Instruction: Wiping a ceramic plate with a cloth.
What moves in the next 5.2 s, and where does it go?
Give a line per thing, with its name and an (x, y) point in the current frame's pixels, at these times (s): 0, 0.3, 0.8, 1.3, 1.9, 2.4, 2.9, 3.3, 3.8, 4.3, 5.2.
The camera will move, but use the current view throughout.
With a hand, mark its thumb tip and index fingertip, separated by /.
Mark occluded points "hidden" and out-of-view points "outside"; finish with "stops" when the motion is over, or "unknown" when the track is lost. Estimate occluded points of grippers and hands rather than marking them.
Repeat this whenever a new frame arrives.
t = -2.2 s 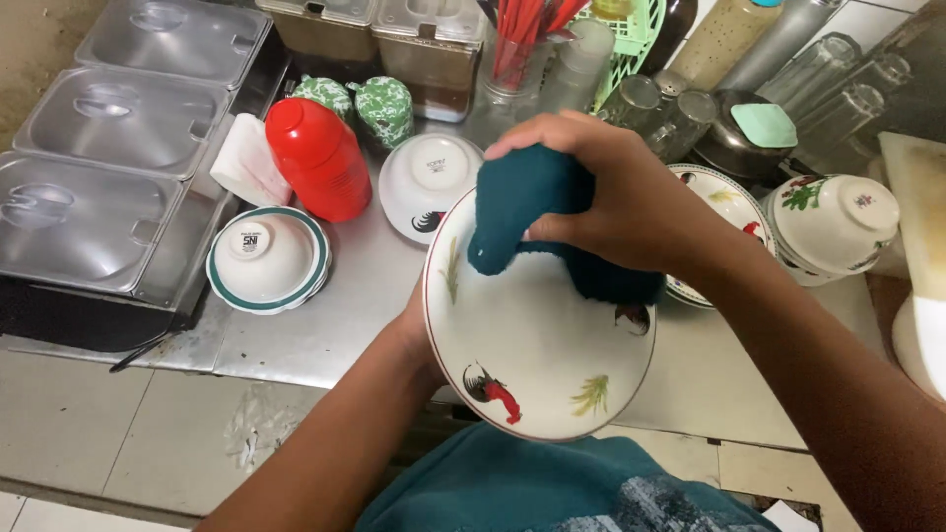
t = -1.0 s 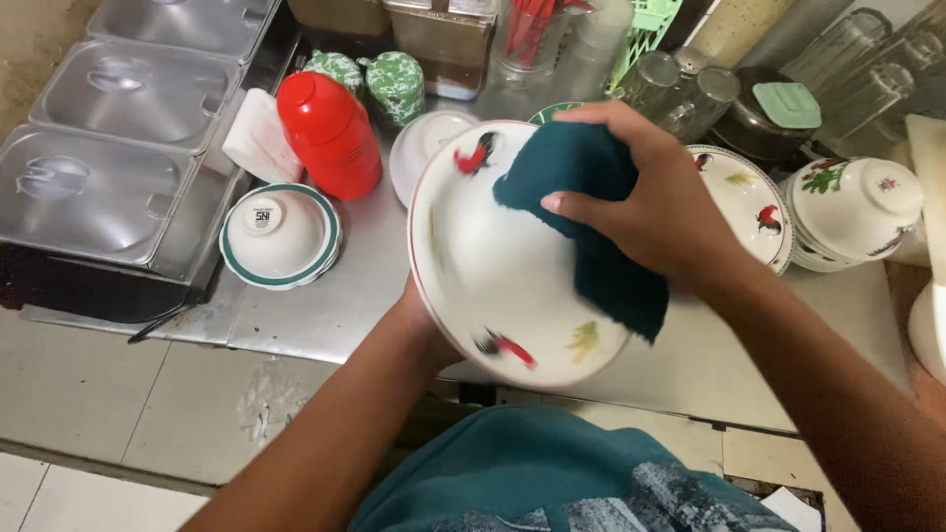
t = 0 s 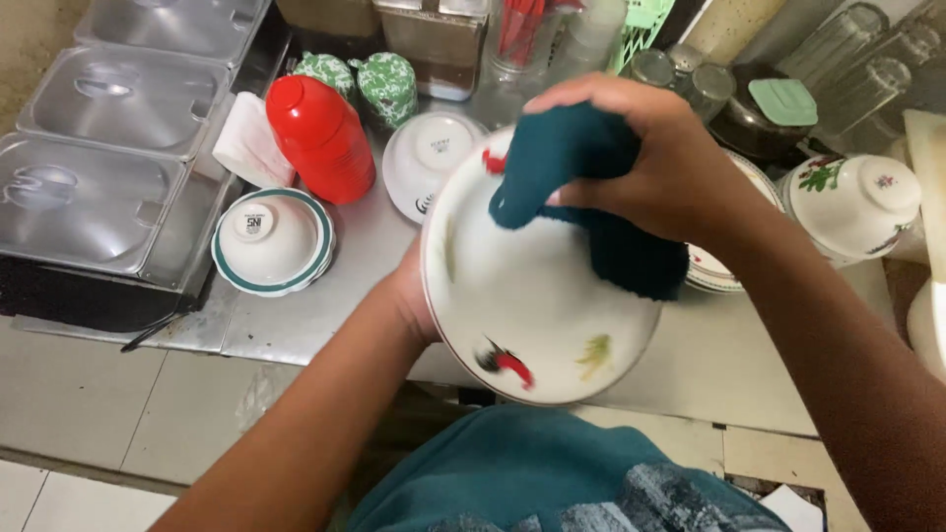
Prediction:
white ceramic plate with rooster pattern: (540, 266) (533, 235) (533, 234) (520, 204) (466, 124) (468, 131) (535, 176) (563, 177) (527, 212) (533, 205) (531, 255)
dark teal cloth: (584, 180) (589, 185) (599, 180) (606, 194) (707, 207) (710, 182) (617, 224) (687, 169) (666, 159) (782, 212) (558, 167)
left hand: (495, 171)/(557, 167) (457, 157)/(548, 153) (482, 165)/(548, 155) (441, 148)/(526, 139) (394, 115)/(471, 94) (392, 118)/(470, 99) (463, 107)/(558, 132) (524, 208)/(604, 286) (504, 229)/(563, 245) (455, 195)/(471, 167) (497, 198)/(554, 187)
right hand: (553, 195)/(544, 104) (558, 190)/(571, 119) (573, 181)/(582, 104) (582, 184)/(609, 113) (687, 171)/(687, 144) (732, 125)/(670, 140) (600, 196)/(603, 165) (653, 160)/(695, 91) (650, 174)/(669, 92) (748, 153)/(693, 159) (540, 182)/(560, 111)

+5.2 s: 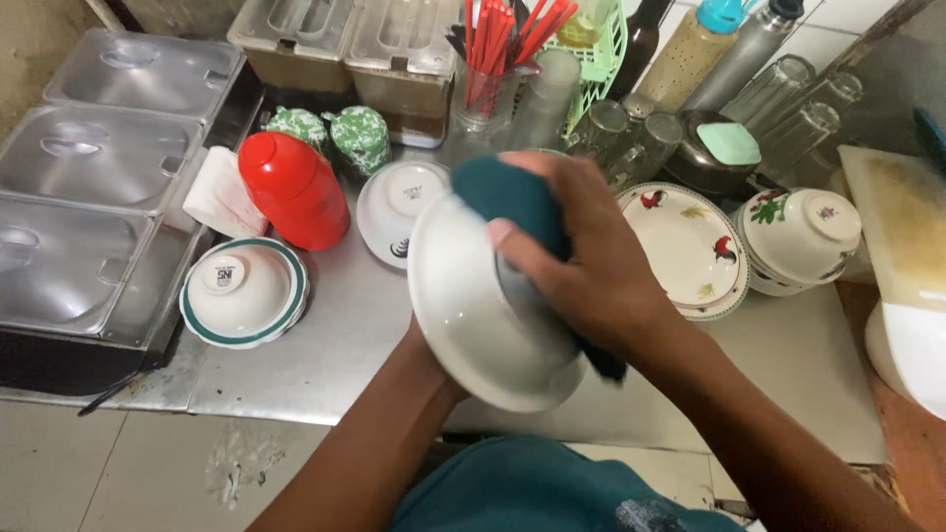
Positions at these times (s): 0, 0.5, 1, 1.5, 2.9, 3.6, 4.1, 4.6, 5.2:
white ceramic plate with rooster pattern: (503, 296) (508, 320) (502, 303) (494, 313) (457, 253) (495, 297) (487, 290) (498, 309) (424, 264)
dark teal cloth: (520, 214) (446, 251) (513, 200) (423, 249) (538, 219) (501, 209) (499, 193) (446, 245) (462, 196)
left hand: (466, 242)/(521, 229) (529, 287)/(545, 230) (492, 258)/(518, 204) (473, 253)/(502, 208) (420, 188)/(473, 164) (465, 213)/(508, 192) (475, 231)/(504, 194) (452, 223)/(493, 193) (409, 222)/(433, 189)
right hand: (504, 229)/(520, 162) (443, 274)/(432, 203) (474, 215)/(474, 173) (419, 265)/(414, 195) (505, 202)/(514, 167) (478, 214)/(482, 140) (482, 191)/(473, 143) (444, 261)/(433, 182) (443, 209)/(441, 153)

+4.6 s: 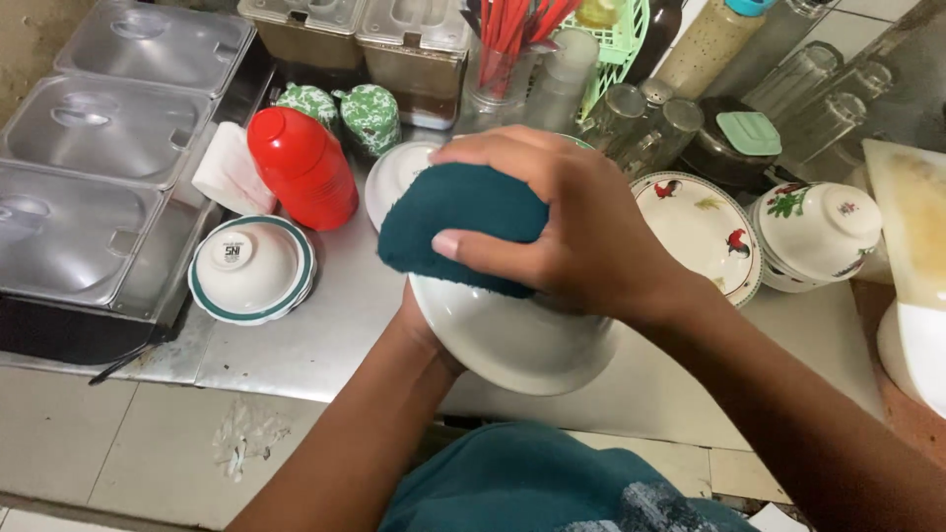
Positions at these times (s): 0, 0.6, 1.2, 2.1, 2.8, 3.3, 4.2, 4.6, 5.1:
white ceramic plate with rooster pattern: (511, 288) (439, 241) (408, 242) (416, 199) (383, 199) (414, 225) (379, 236) (372, 247) (416, 277)
dark teal cloth: (466, 219) (482, 172) (282, 140) (373, 98) (394, 152) (402, 165) (446, 185) (364, 156) (308, 179)
left hand: (470, 199)/(512, 172) (426, 197)/(452, 166) (387, 159)/(438, 129) (469, 180)/(462, 111) (359, 150)/(405, 128) (372, 196)/(421, 176) (311, 195)/(380, 171) (352, 218)/(392, 161) (377, 182)/(436, 174)
right hand: (463, 234)/(456, 154) (463, 184)/(463, 128) (272, 171)/(285, 92) (346, 106)/(362, 54) (381, 152)/(394, 93) (396, 173)/(400, 110) (419, 176)/(419, 123) (347, 157)/(350, 60) (307, 194)/(320, 122)

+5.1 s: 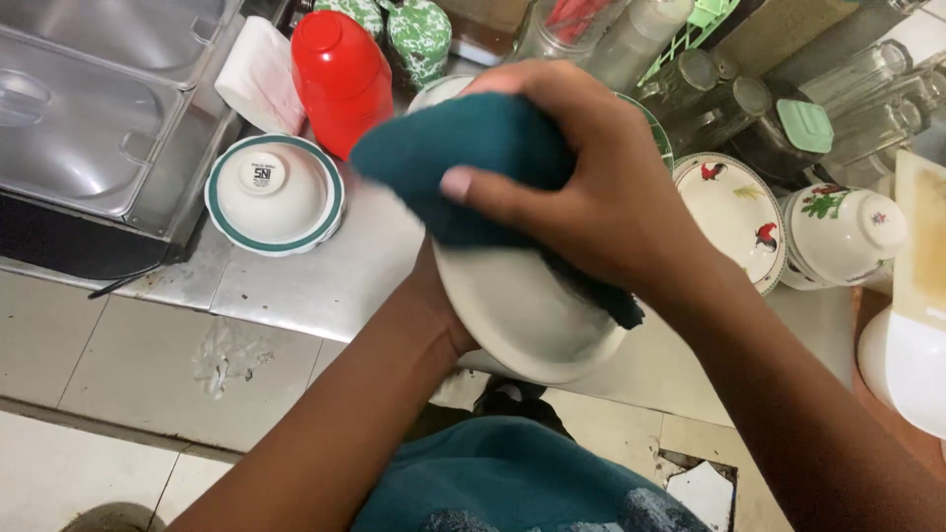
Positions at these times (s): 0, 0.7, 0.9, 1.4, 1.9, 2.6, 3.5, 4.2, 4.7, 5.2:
white ceramic plate with rooster pattern: (525, 273) (521, 251) (538, 296) (524, 265) (512, 253) (510, 225) (484, 226) (482, 215) (493, 233) (521, 248)
dark teal cloth: (466, 166) (529, 146) (470, 206) (527, 156) (542, 148) (562, 151) (545, 185) (476, 220) (499, 219) (525, 135)
left hand: (497, 163)/(562, 162) (545, 238)/(580, 185) (565, 257)/(598, 196) (511, 193)/(568, 157) (534, 219)/(567, 159) (465, 304)/(505, 276) (441, 139)/(531, 120) (426, 132)/(514, 118) (476, 141)/(536, 141) (508, 181)/(568, 145)
right hand: (467, 186)/(488, 97) (513, 151)/(531, 113) (473, 230)/(486, 141) (504, 155)/(522, 94) (528, 131)/(540, 101) (544, 136)/(562, 91) (528, 173)/(548, 121) (489, 223)/(497, 123) (500, 225)/(498, 114) (495, 120)/(504, 48)

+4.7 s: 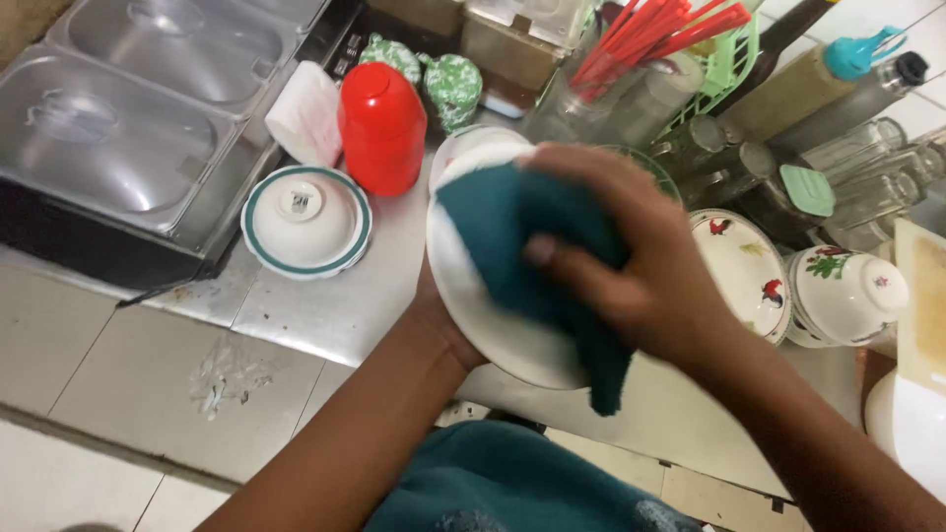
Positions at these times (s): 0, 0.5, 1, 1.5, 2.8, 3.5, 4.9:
white ceramic plate with rooster pattern: (517, 266) (544, 281) (533, 308) (540, 309) (536, 265) (528, 264) (532, 299)
dark teal cloth: (532, 251) (556, 179) (493, 218) (486, 244) (587, 178) (595, 204) (536, 236)
left hand: (507, 181)/(561, 185) (536, 219)/(591, 190) (516, 203)/(582, 196) (504, 193)/(577, 188) (486, 159)/(560, 151) (469, 171)/(546, 151) (454, 178)/(560, 173)
right hand: (533, 257)/(536, 160) (532, 165)/(540, 105) (492, 210)/(495, 127) (475, 249)/(469, 159) (570, 177)/(568, 132) (587, 206)/(582, 153) (528, 217)/(533, 186)

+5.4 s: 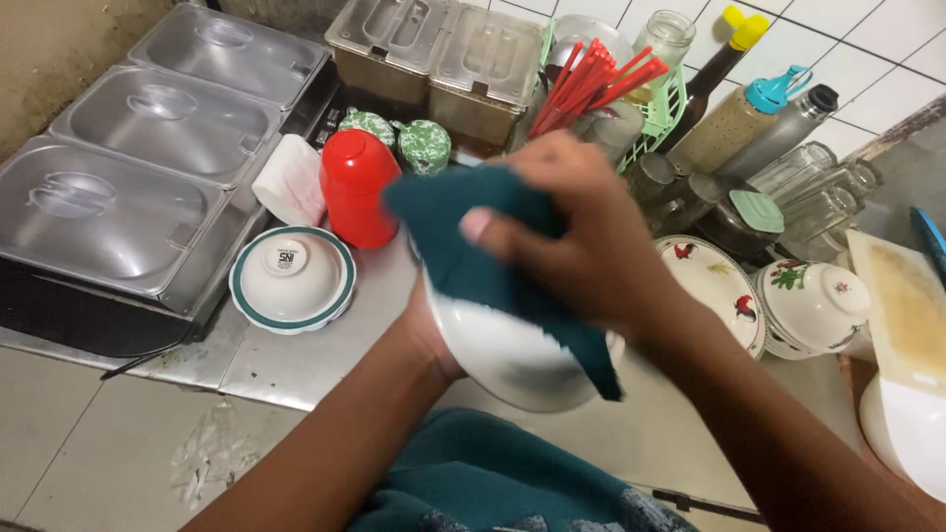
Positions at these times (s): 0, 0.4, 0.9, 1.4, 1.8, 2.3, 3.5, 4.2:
white ceramic plate with rooster pattern: (522, 303) (518, 293) (525, 313) (513, 296) (504, 276) (498, 275) (499, 283) (518, 277)
dark teal cloth: (488, 248) (503, 230) (455, 263) (451, 258) (496, 246) (476, 251) (464, 277) (536, 217)
left hand: (457, 188)/(531, 179) (456, 187)/(532, 180) (463, 191)/(533, 188) (460, 188)/(526, 173) (467, 200)/(490, 217) (449, 182)/(516, 183) (458, 205)/(524, 186) (469, 177)/(552, 178)
right hand: (478, 229)/(485, 196) (500, 209)/(506, 174) (457, 239)/(460, 190) (449, 236)/(455, 181) (494, 238)/(504, 180) (472, 234)/(471, 175) (470, 283)/(470, 187) (542, 193)/(547, 141)

